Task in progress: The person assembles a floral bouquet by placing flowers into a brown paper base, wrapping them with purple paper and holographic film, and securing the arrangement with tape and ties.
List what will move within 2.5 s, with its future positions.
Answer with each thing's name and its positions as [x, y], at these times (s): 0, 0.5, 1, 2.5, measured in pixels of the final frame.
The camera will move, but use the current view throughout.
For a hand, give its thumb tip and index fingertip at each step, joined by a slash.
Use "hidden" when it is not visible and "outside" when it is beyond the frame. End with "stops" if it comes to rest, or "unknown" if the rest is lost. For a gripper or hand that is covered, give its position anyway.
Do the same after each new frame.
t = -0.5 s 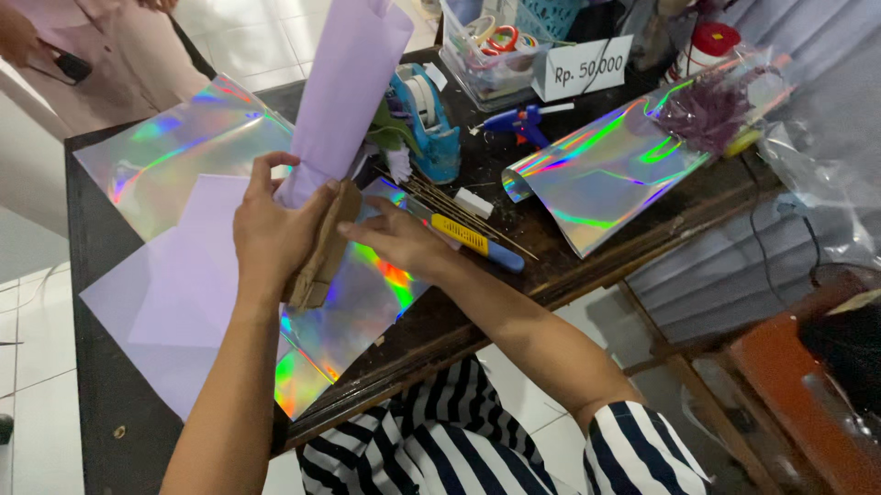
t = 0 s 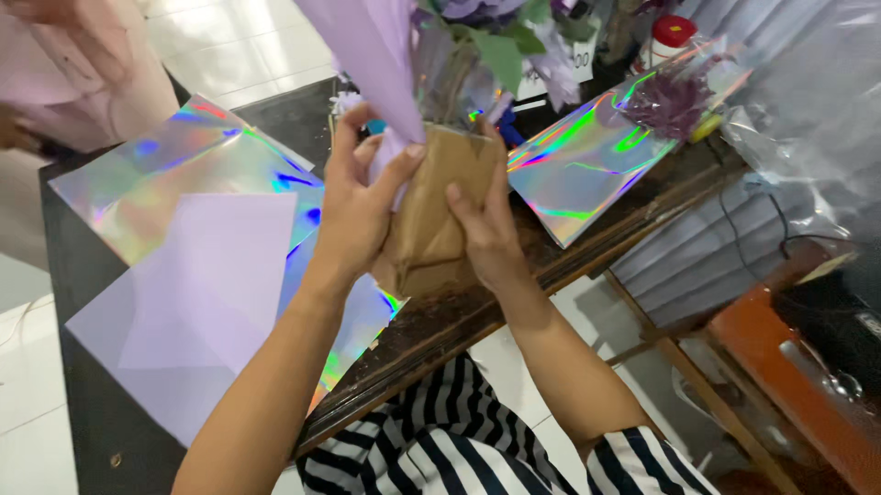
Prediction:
flower bouquet with brown cardboard base: [440, 199] [575, 208] [534, 207] [272, 227]
folded purple paper cone: [369, 55] [437, 106] [427, 57] [89, 203]
left hand: [425, 149]/[386, 104] [539, 179]/[526, 142] [515, 161]/[490, 150] [217, 211]/[218, 207]
right hand: [448, 185]/[488, 121] [573, 198]/[636, 142] [550, 191]/[588, 146] [252, 229]/[276, 144]

